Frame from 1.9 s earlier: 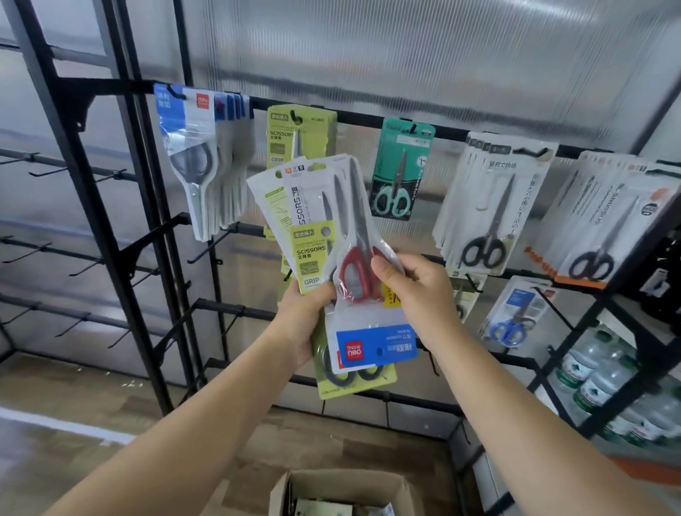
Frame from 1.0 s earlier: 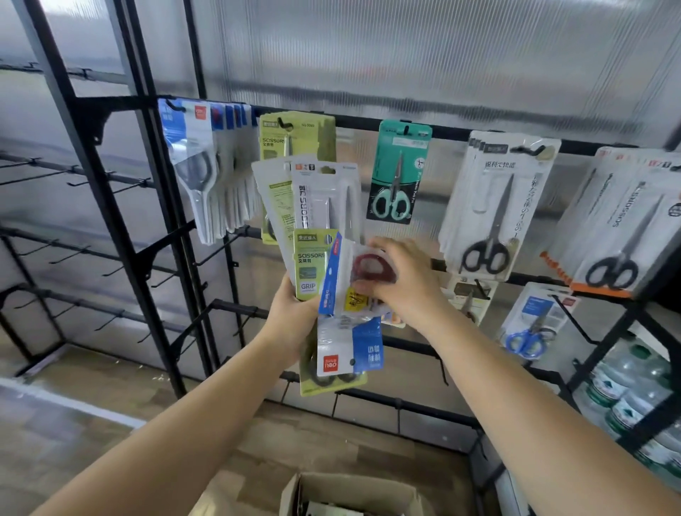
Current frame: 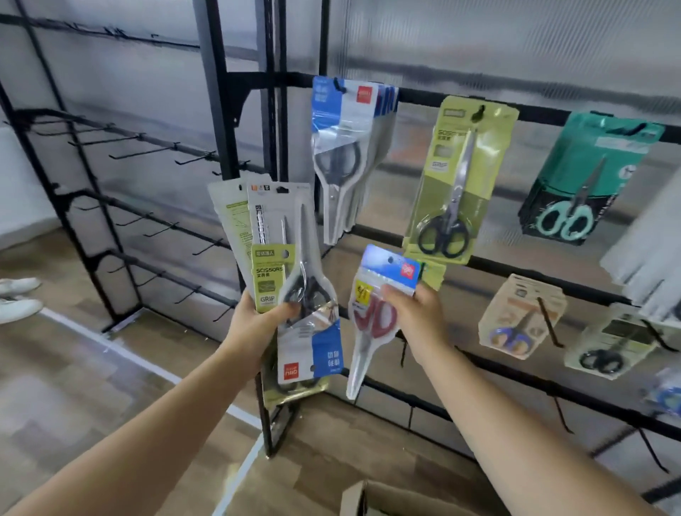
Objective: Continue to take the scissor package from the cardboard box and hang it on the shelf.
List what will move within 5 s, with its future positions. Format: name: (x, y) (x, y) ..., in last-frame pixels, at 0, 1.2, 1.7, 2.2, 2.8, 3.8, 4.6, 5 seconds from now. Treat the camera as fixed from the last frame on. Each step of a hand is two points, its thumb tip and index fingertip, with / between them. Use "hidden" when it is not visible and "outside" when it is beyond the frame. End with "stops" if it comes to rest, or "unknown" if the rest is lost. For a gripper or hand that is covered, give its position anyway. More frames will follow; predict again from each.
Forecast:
red-handled scissors in blue-topped pouch: (375, 314) (301, 289) (306, 282) (310, 240) stops
black-handled scissors in blue-and-white pouch: (309, 303) (276, 300) (280, 296) (289, 301) (302, 288) (332, 330) (316, 287) (304, 301)
green scissors pack: (271, 287) (244, 279) (249, 274) (260, 277) (264, 321) (230, 311) (236, 303) (231, 300)
white-and-orange scissors pack: (280, 223) (277, 237) (281, 236) (290, 240) (296, 234) (253, 232) (267, 232) (268, 232)
left hand: (297, 306)/(282, 287) (268, 305)/(260, 285) (271, 304)/(264, 283) (282, 304)/(274, 285) (285, 307)/(284, 283) (253, 310)/(242, 276) (256, 309)/(251, 276) (252, 307)/(249, 274)
right hand: (382, 289)/(383, 285) (318, 274)/(311, 291) (326, 268)/(315, 280) (322, 275)/(313, 289) (328, 333)/(326, 328) (371, 294)/(375, 280) (327, 274)/(318, 258) (321, 266)/(313, 257)

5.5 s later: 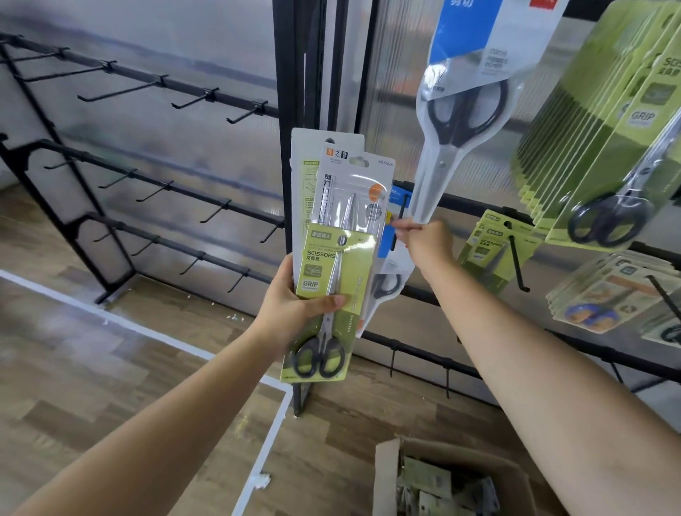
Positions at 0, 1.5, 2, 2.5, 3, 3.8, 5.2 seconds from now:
black-handled scissors in blue-and-white pouch: (387, 277) (399, 233) stops
green scissors pack: (328, 303) (417, 355) (508, 351) (502, 297) (493, 274) stops
white-and-orange scissors pack: (351, 207) (397, 328) (426, 341) (438, 343) (458, 385) (678, 345) outside
white-and-orange scissors pack: hidden (391, 434) (436, 433) (443, 437) (468, 486) (581, 468) outside
left hand: (343, 307)/(324, 262) (391, 347)/(381, 323) (416, 351)/(399, 325) (418, 351)/(398, 325) (420, 383)/(397, 354) (490, 301)/(456, 262) outside
right hand: (398, 228)/(395, 220) (436, 359)/(439, 354) (532, 359)/(539, 360) (528, 311)/(541, 280) (457, 332)/(446, 336) (518, 290)/(552, 287) outside

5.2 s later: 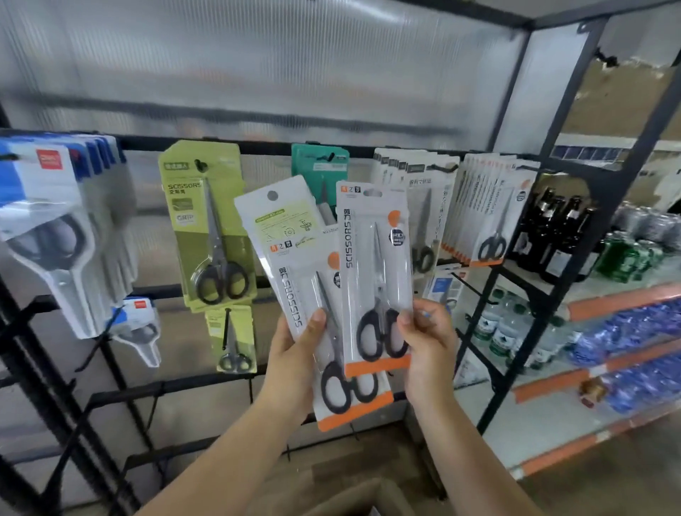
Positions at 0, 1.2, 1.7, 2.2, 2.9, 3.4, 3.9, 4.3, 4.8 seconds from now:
white-and-orange scissors pack: (376, 279) (592, 232) (633, 215) (633, 215) (633, 215) hidden hidden hidden hidden
white-and-orange scissors pack: (328, 325) (458, 285) (443, 290) (475, 269) (514, 237) (494, 219) (486, 224) stops
green scissors pack with white back: (279, 218) (462, 193) (434, 211) (423, 253) (441, 277) (440, 284) (445, 294) (438, 347) (336, 393)
green scissors pack with white back: hidden hidden hidden (487, 233) (495, 248) (495, 254) (506, 303) (488, 307) (414, 356)
left hand: (324, 313)/(321, 292) (512, 266)/(507, 254) (494, 275)/(485, 263) (477, 270)/(464, 266) (481, 292)/(462, 282) (477, 299)/(467, 289) (475, 317)/(461, 281) (485, 316)/(475, 311) (350, 408)/(350, 389)
right hand: (397, 320)/(403, 308) (578, 253)/(584, 230) (519, 315)/(511, 286) (532, 296)/(539, 268) (566, 254)/(572, 231) (540, 255)/(549, 230) (494, 325)/(498, 311) (493, 351)/(478, 302) (413, 388)/(416, 368)

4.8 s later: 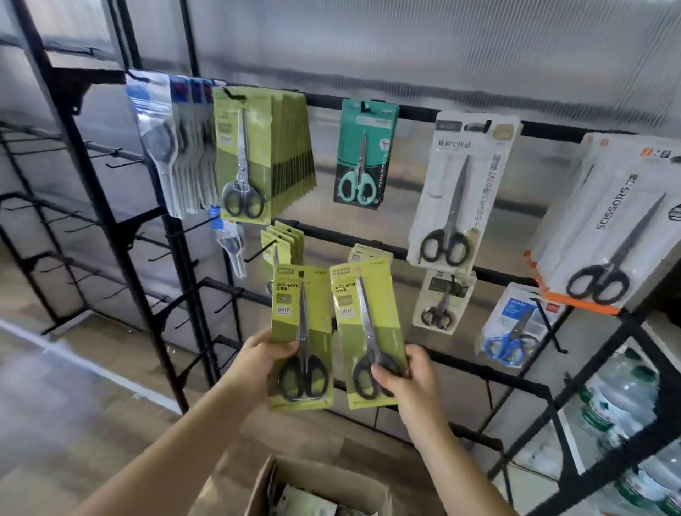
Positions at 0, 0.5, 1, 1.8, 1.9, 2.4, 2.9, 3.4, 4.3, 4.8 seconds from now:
green scissors pack with white back: (301, 336) (183, 320) (189, 295) (228, 306) (235, 307) (274, 284) (271, 271) stops
green scissors pack with white back: (369, 333) (239, 305) (235, 301) (252, 240) (252, 240) hidden hidden hidden hidden hidden
face-down white-and-green scissors pack: hidden hidden hidden (303, 506) (303, 506) (303, 506) (303, 506) (303, 506) (313, 508) outside
bunch of red-handled scissors pouches: hidden hidden hidden hidden hidden hidden (330, 505) (330, 505) outside outside
left hand: (295, 349)/(305, 335) (179, 332)/(184, 317) (180, 305)/(187, 294) (212, 300)/(215, 299) (219, 301)/(223, 300) (255, 279)/(260, 290) (230, 390)/(236, 391) (281, 506)/(283, 501) outside/(298, 496) outside/(301, 501)
right hand: (369, 371)/(380, 354) (241, 338)/(258, 329) (247, 338)/(255, 328) (280, 320)/(299, 304) (286, 324)/(304, 309) (294, 340)/(310, 328) (342, 464)/(351, 443) outside outside/(349, 506) outside/(351, 512)

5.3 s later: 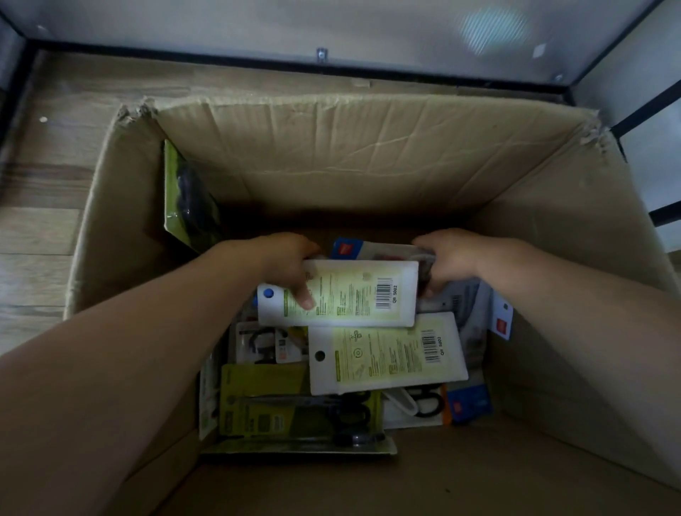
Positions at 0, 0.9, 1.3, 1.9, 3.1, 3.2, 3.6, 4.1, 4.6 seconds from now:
face-down white-and-green scissors pack: (338, 293) (344, 309) (297, 305) (297, 305) (297, 305) (297, 305) (297, 305) hidden hidden
bunch of red-handled scissors pouches: (426, 271) (414, 278) outside hidden hidden hidden hidden hidden hidden
left hand: (312, 310)/(319, 269) (303, 306)/(321, 239) (250, 152)/(226, 80) unknown
right hand: (421, 296)/(408, 268) (425, 315)/(429, 294) (517, 289)/(601, 205) unknown

